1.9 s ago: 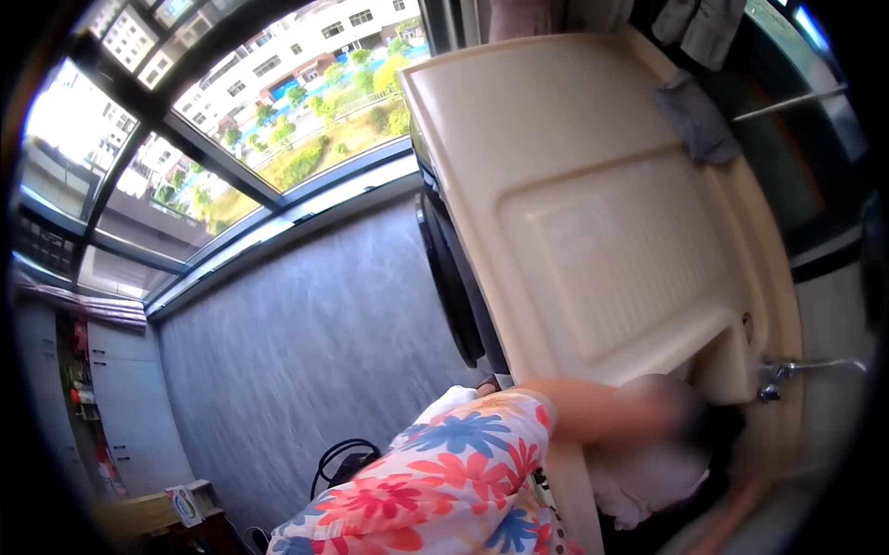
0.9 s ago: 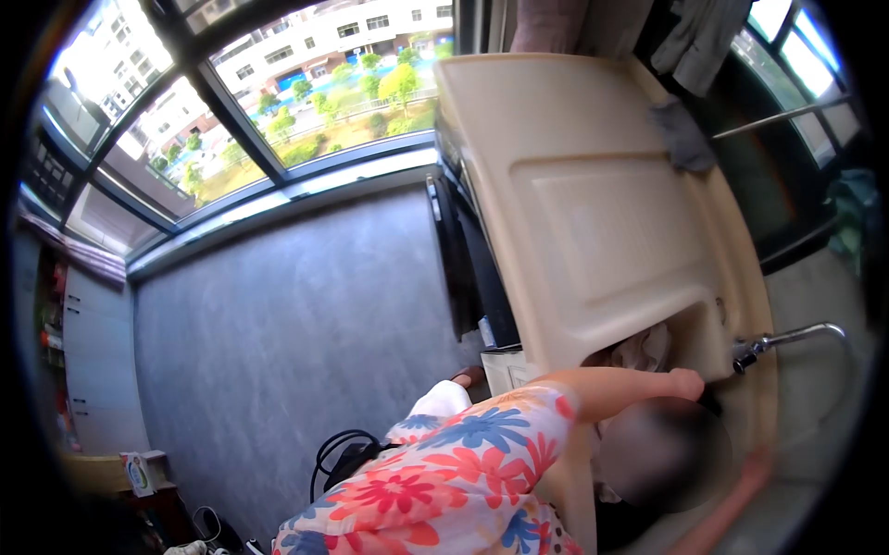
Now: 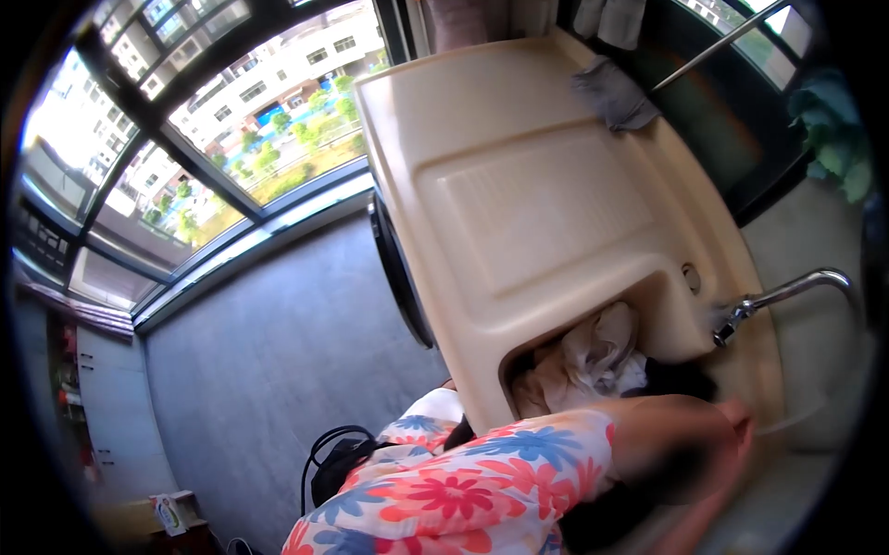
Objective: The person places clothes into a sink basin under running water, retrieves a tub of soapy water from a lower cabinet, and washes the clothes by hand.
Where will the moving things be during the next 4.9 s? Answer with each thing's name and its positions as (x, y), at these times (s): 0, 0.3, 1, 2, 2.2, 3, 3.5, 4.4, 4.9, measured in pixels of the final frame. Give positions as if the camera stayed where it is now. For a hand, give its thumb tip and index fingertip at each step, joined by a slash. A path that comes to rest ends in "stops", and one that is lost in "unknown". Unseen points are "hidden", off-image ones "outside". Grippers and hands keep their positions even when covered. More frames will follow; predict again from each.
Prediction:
white cabinet door: hidden hidden hidden (511, 501) (511, 501) (511, 501) (511, 501) (518, 502) (490, 521)
left hand: (752, 414)/(748, 429) (723, 425)/(719, 424) (613, 421)/(625, 408) (529, 395)/(534, 391) (525, 393)/(531, 390) (494, 437)/(493, 410) (480, 444)/(504, 401) (510, 412)/(513, 404) (511, 403)/(519, 387)
right hand: (752, 423)/(743, 411) (763, 441)/(759, 434) (712, 431)/(713, 421) (587, 486)/(587, 485) (590, 485)/(594, 485) (593, 486)/(595, 485) (580, 499)/(593, 500) (500, 465)/(503, 462) (444, 509)/(446, 510)

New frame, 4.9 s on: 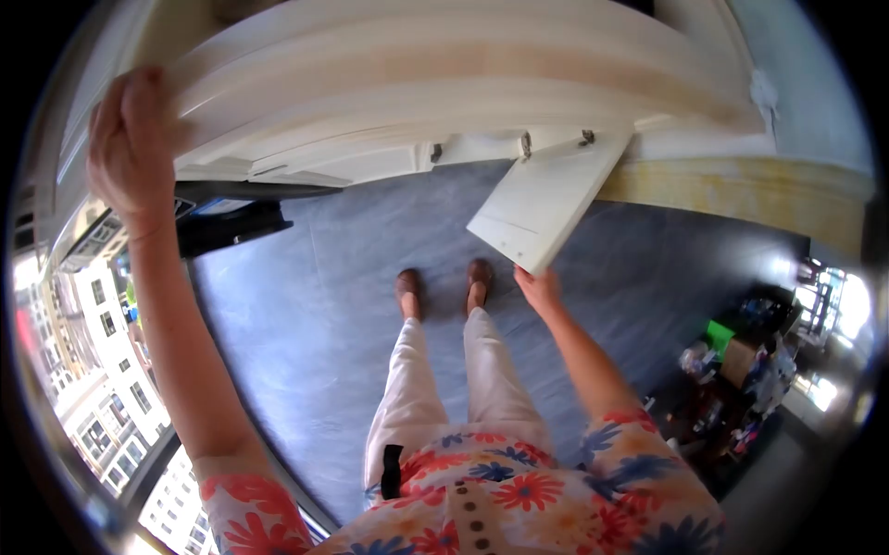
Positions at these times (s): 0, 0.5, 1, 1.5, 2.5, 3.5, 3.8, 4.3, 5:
white plastic tub: hidden hidden hidden (485, 136) (515, 298) hidden hidden hidden hidden
white cabinet door: (549, 198) (580, 206) (563, 190) stops
left hand: (132, 84)/(152, 73) (130, 94)/(145, 70) (120, 99)/(120, 76) (75, 143)/(64, 109) (132, 106)/(124, 108) (66, 219)/(55, 202) unknown
right hand: (518, 265)/(522, 263) (594, 280)/(597, 276) (516, 216)/(514, 220) (503, 136)/(504, 140) (606, 291)/(596, 282) unknown

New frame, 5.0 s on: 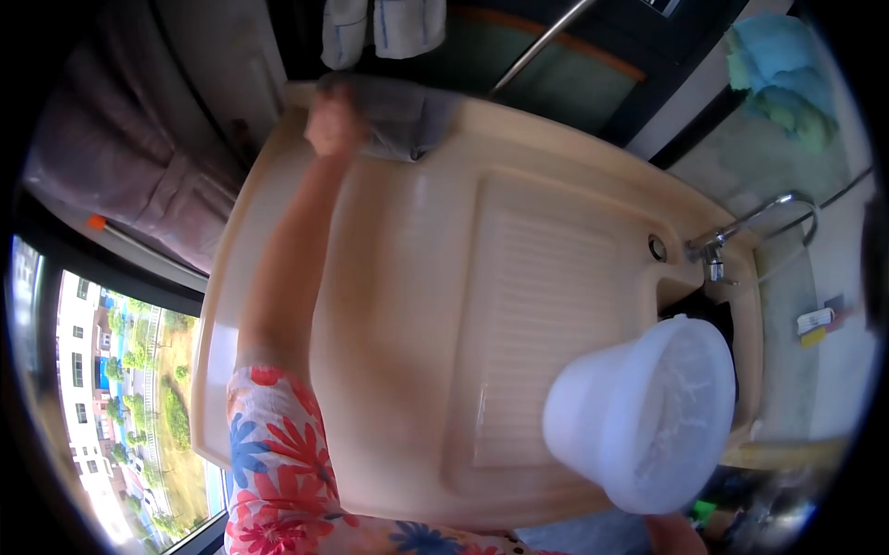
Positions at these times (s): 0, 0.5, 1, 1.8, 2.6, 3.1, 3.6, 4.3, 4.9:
white plastic tub: (643, 413) (649, 402) (630, 395) stops
left hand: (362, 117)/(350, 98) (406, 153)/(393, 123) (472, 500)/(472, 486) outside outside outside outside outside outside
right hand: (631, 392)/(637, 387) (634, 407)/(643, 398) (637, 416)/(649, 392) (634, 388)/(647, 360) (629, 461)/(633, 441) (622, 523)/(620, 512) (683, 497)/(681, 493) (674, 496)/(676, 483) (661, 497)/(659, 487)

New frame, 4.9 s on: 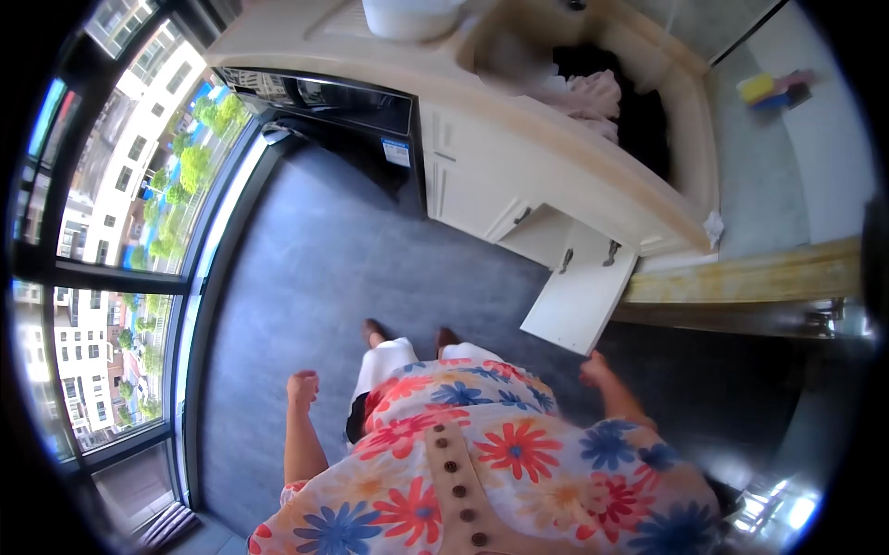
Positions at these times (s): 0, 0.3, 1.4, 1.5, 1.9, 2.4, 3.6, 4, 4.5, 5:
white plastic tub: (413, 17) (413, 17) (413, 17) (413, 17) (413, 17) outside outside outside stops
white cabinet door: (579, 294) (567, 280) (563, 238) (565, 235) (557, 211) (557, 211) hidden hidden hidden hidden
left hand: (315, 378)/(316, 373) (318, 363)/(320, 358) (315, 240)/(316, 239) (316, 234)/(317, 231) (278, 71)/(277, 66) outside outside outside outside (648, 29)/(654, 45)
right hand: (583, 366)/(585, 353) (540, 327)/(548, 304) (539, 229)/(540, 233) (540, 230)/(539, 233) (546, 245)/(548, 242) (579, 261)/(579, 257) (606, 123)/(601, 118) (626, 105)/(620, 103) (648, 56)/(645, 57) (660, 48)/(654, 45)

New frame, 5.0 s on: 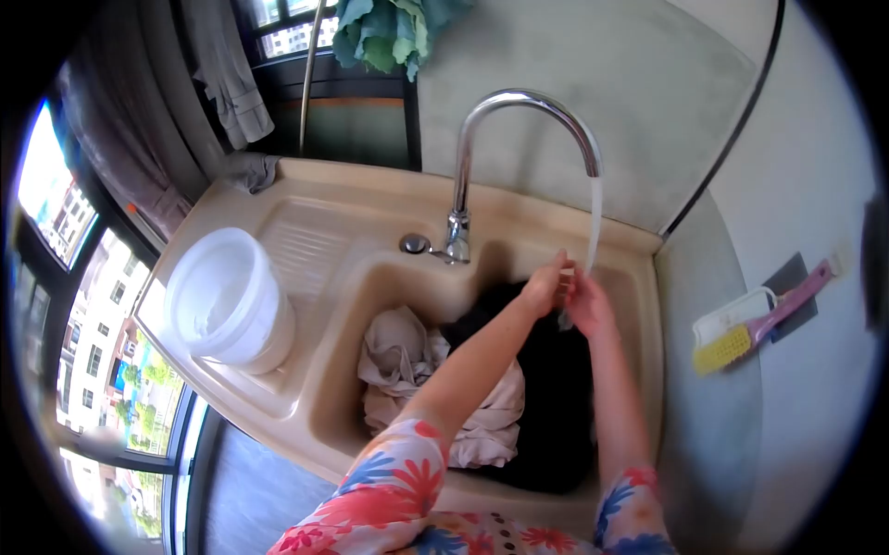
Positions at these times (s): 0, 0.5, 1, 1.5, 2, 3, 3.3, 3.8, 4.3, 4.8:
chrome faucet spout: (514, 97) (468, 149) (555, 186) (450, 166) (450, 166) (450, 166) (450, 166) (450, 124) (418, 164) (434, 161)
pale pink garment: (483, 413) (483, 413) (483, 413) (483, 413) (448, 416) (454, 380) stops
left hand: (564, 254)/(577, 269) (561, 161)/(564, 137) (541, 130)/(535, 143) (533, 251)/(527, 223) (485, 389)/(492, 377) (476, 400)/(491, 368) (476, 394)/(492, 366) (481, 395)/(492, 363) (476, 394)/(488, 364) (469, 394)/(484, 373)
right hand: (585, 274)/(576, 271) (532, 399)/(549, 361) (524, 398)/(540, 363) (523, 397)/(540, 364) (525, 400)/(540, 365) (526, 400)/(540, 366) (584, 300)/(583, 302) (524, 154)/(526, 155) (433, 170)/(442, 180) (515, 170)/(520, 181)

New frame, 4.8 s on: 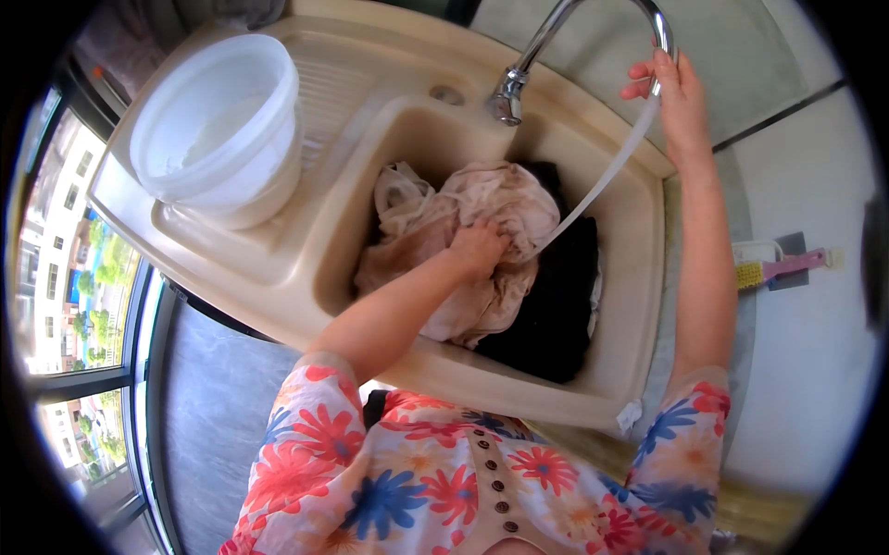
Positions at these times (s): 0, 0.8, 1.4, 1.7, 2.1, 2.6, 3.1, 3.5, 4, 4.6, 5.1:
chrome faucet spout: (569, 6) (558, 33) (555, 30) (551, 41) (550, 44) (549, 47) (548, 51) (539, 45) (563, 5) stops
pale pink garment: (465, 250) (479, 252) (478, 278) (477, 291) (465, 289) stops
black garment: (558, 291) (558, 291) (558, 291) (558, 291) (558, 291) (558, 291) (558, 291) (558, 291) (558, 291) (566, 250) (549, 235)
grayish white garment: (403, 197) (403, 197) (403, 197) (403, 197) (407, 203) (421, 215) (421, 215) (424, 214) (419, 213) (460, 189) (460, 189)
left hand: (490, 264)/(506, 244) (493, 248)/(500, 215) (496, 286)/(507, 268) (488, 283)/(494, 274) (468, 241)/(455, 231) (442, 260)/(430, 252) (436, 258)/(437, 247) (439, 253)/(436, 240) (456, 233)/(464, 213) (521, 217)/(528, 195) (445, 223)/(438, 208)
right hand: (658, 48)/(646, 59) (613, 25)/(609, 33) (636, 41)/(628, 44) (604, 17)/(601, 26) outside/(594, 2) outside (618, 34)/(613, 36) (674, 65)/(668, 70) (615, 187)/(632, 166) (547, 262)/(556, 243) (557, 210)/(573, 193)

